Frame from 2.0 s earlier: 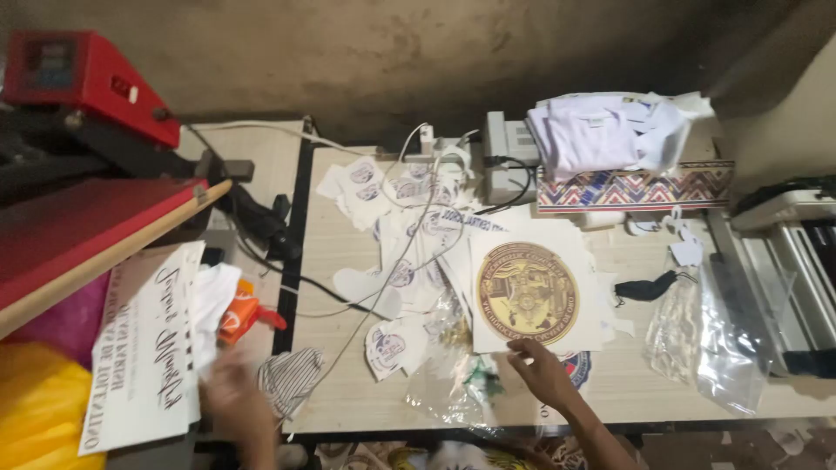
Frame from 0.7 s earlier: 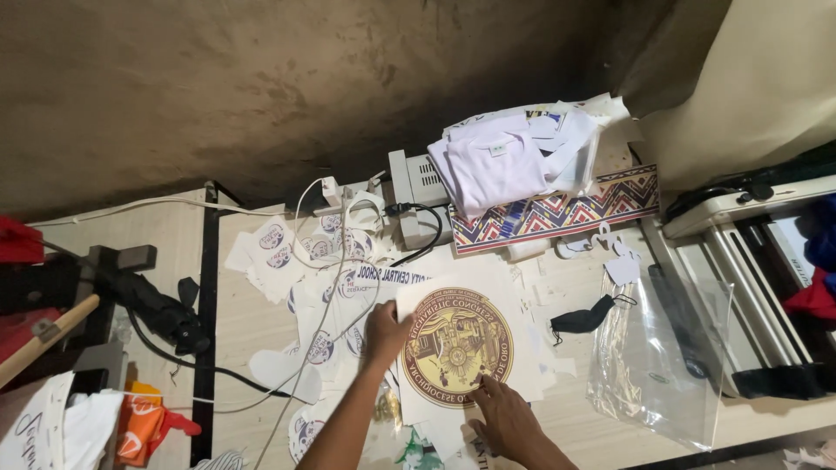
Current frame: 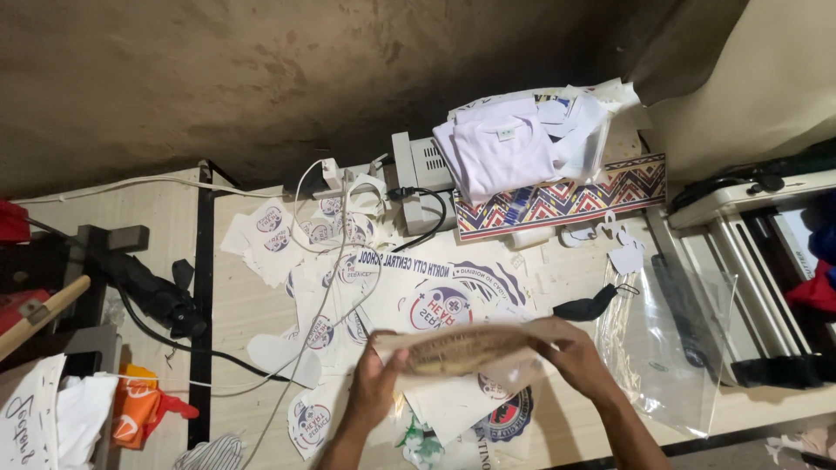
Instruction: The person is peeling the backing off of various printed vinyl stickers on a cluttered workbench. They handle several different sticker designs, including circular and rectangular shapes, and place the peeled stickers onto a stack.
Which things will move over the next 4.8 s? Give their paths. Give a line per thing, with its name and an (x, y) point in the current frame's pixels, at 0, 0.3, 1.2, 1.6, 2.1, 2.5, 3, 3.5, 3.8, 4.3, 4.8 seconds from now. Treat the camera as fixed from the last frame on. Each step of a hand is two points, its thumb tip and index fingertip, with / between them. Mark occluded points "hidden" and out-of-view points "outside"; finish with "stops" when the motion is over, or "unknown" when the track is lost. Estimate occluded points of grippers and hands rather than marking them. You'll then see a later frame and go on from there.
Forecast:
stack of gold emblem sheets: (468, 349) (484, 292) (468, 308) (473, 307) (464, 294) (492, 306) (497, 316) (495, 323) (472, 315) (471, 300) (485, 344)
left hand: (404, 351)/(404, 341) (409, 314)/(410, 297) (427, 340)/(430, 323) (423, 335)/(425, 326) (425, 340)/(437, 339) (422, 336)/(420, 320) (440, 345)/(450, 326) (440, 344)/(446, 326) (422, 335)/(424, 331) (425, 342)/(426, 328) (412, 340)/(423, 324)
right hand: (532, 344)/(528, 328) (538, 305)/(534, 294) (518, 323)/(518, 316) (507, 320)/(512, 304) (517, 320)/(504, 316) (537, 314)/(534, 301) (535, 319)/(530, 310) (520, 331)/(518, 321) (525, 327)/(525, 323) (517, 331)/(505, 337) (533, 334)/(531, 348)

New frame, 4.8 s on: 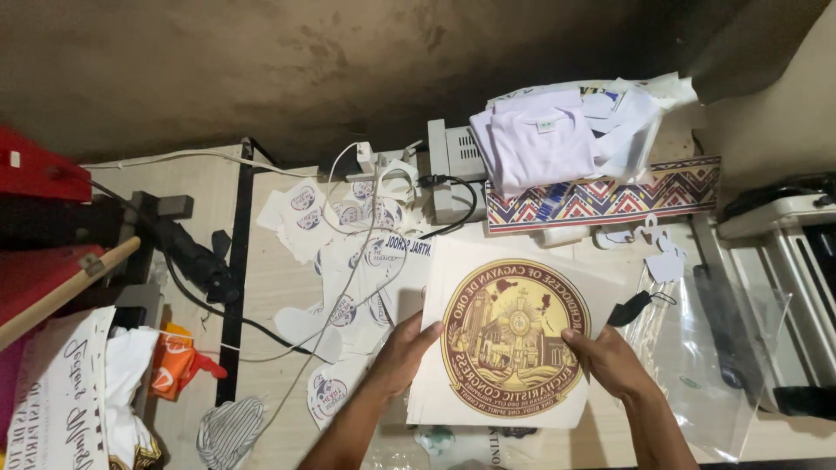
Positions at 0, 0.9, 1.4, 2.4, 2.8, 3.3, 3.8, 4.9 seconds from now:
stack of gold emblem sheets: (515, 337) (484, 321) (483, 320) (482, 322) (486, 322) stops
left hand: (442, 325)/(453, 311) (476, 337)/(476, 326) (476, 339)/(475, 325) (476, 339)/(477, 325) (462, 332)/(475, 325) (471, 335)/(480, 324) (486, 347)/(478, 332) (472, 336)/(481, 324)
right hand: (565, 333)/(562, 347) (478, 358)/(487, 337) (478, 358)/(489, 337) (486, 353)/(497, 332) (507, 346)/(496, 343) (499, 349)/(501, 347) (492, 350)/(505, 357) (505, 341)/(504, 350)

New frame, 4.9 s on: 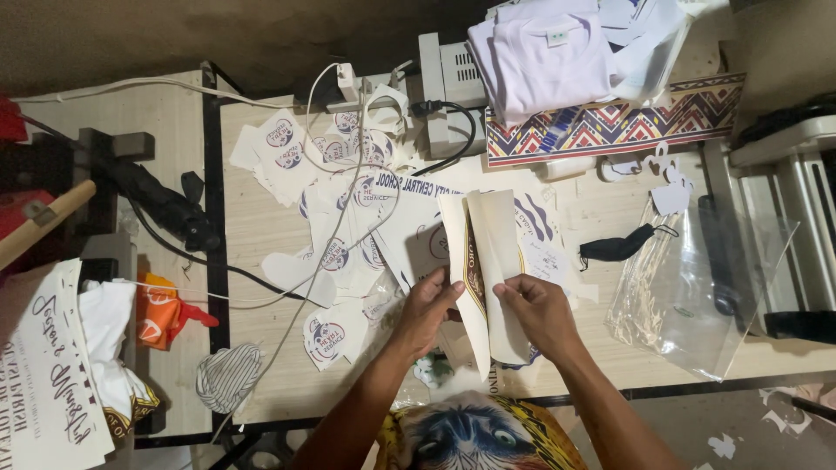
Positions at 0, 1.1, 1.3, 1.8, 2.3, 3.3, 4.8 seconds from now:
right hand: (497, 288)/(496, 297) (482, 297)/(481, 295) (482, 297)/(480, 295) (496, 293)/(499, 283) (505, 290)/(505, 277) (476, 312)/(480, 297) (478, 303)/(486, 296)

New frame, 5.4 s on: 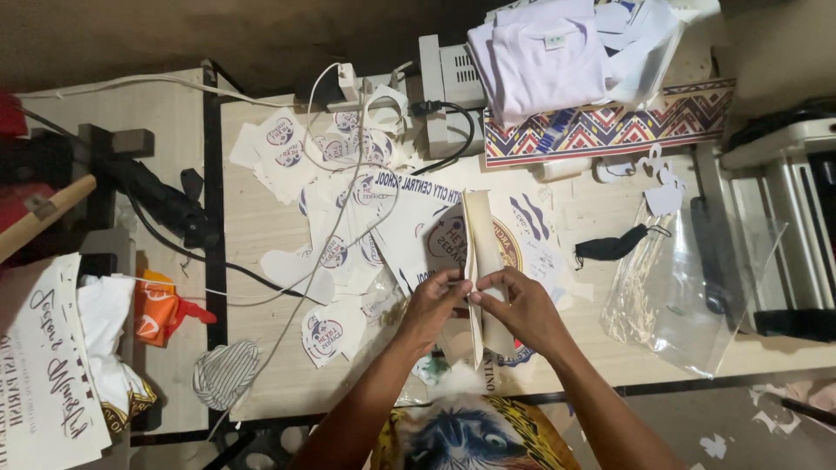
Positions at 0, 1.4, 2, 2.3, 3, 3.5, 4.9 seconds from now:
right hand: (473, 298)/(482, 292) (469, 295)/(474, 297) (477, 296)/(480, 295) (477, 298)/(478, 295) (486, 296)/(487, 291) (501, 277)/(509, 288) (507, 279)/(513, 290)

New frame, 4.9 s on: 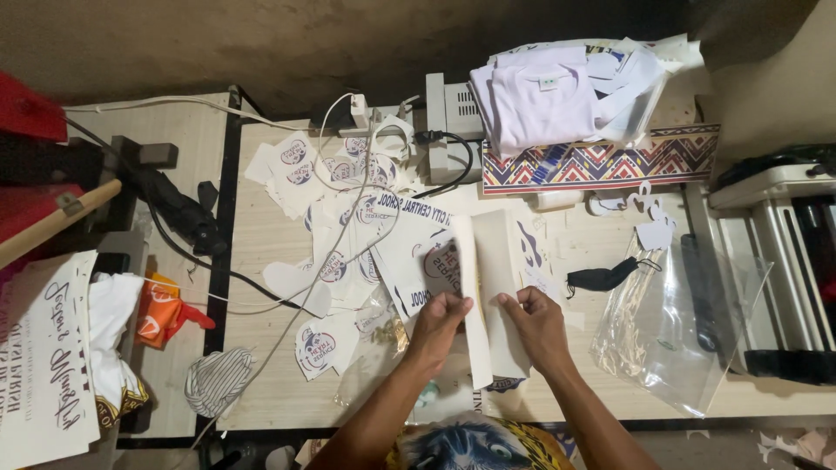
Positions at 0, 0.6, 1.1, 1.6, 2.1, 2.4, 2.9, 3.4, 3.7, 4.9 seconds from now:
stack of gold emblem sheets: (486, 290) (475, 303) (511, 280) (516, 283) (468, 287) (346, 300) (215, 302) (202, 290) (155, 308) (73, 309)
left hand: (468, 300)/(466, 309) (426, 302)/(427, 291) (437, 292)/(449, 276) (452, 311)/(459, 294) (400, 312)/(407, 308) (292, 348)/(296, 320) outside outside outside outside
right hand: (501, 298)/(506, 310) (494, 304)/(541, 260) (567, 277)/(564, 266) (553, 292)/(554, 278) (544, 282)/(535, 267) (443, 283)/(437, 266) (316, 285)/(307, 277) (294, 267)/(290, 260) (259, 282)/(252, 270) (189, 284)/(185, 280)

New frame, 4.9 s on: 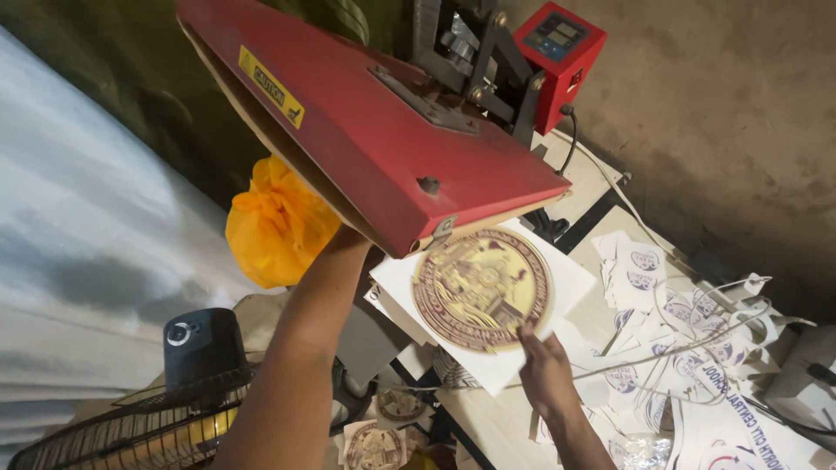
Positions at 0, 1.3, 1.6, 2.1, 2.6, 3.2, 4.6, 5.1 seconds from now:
stack of gold emblem sheets: (482, 287) (436, 309) stops
school name text strip: (758, 418) (758, 418) (758, 418) (758, 418) (748, 439) (722, 441) outside outside
large heart service logo cutout: outside outside outside outside outside outside outside (813, 465)
left hand: (378, 217)/(358, 175) (585, 456)/(593, 422) outside outside outside outside outside outside
right hand: (527, 329)/(517, 319) outside outside outside outside/(769, 453) outside/(726, 460) outside outside

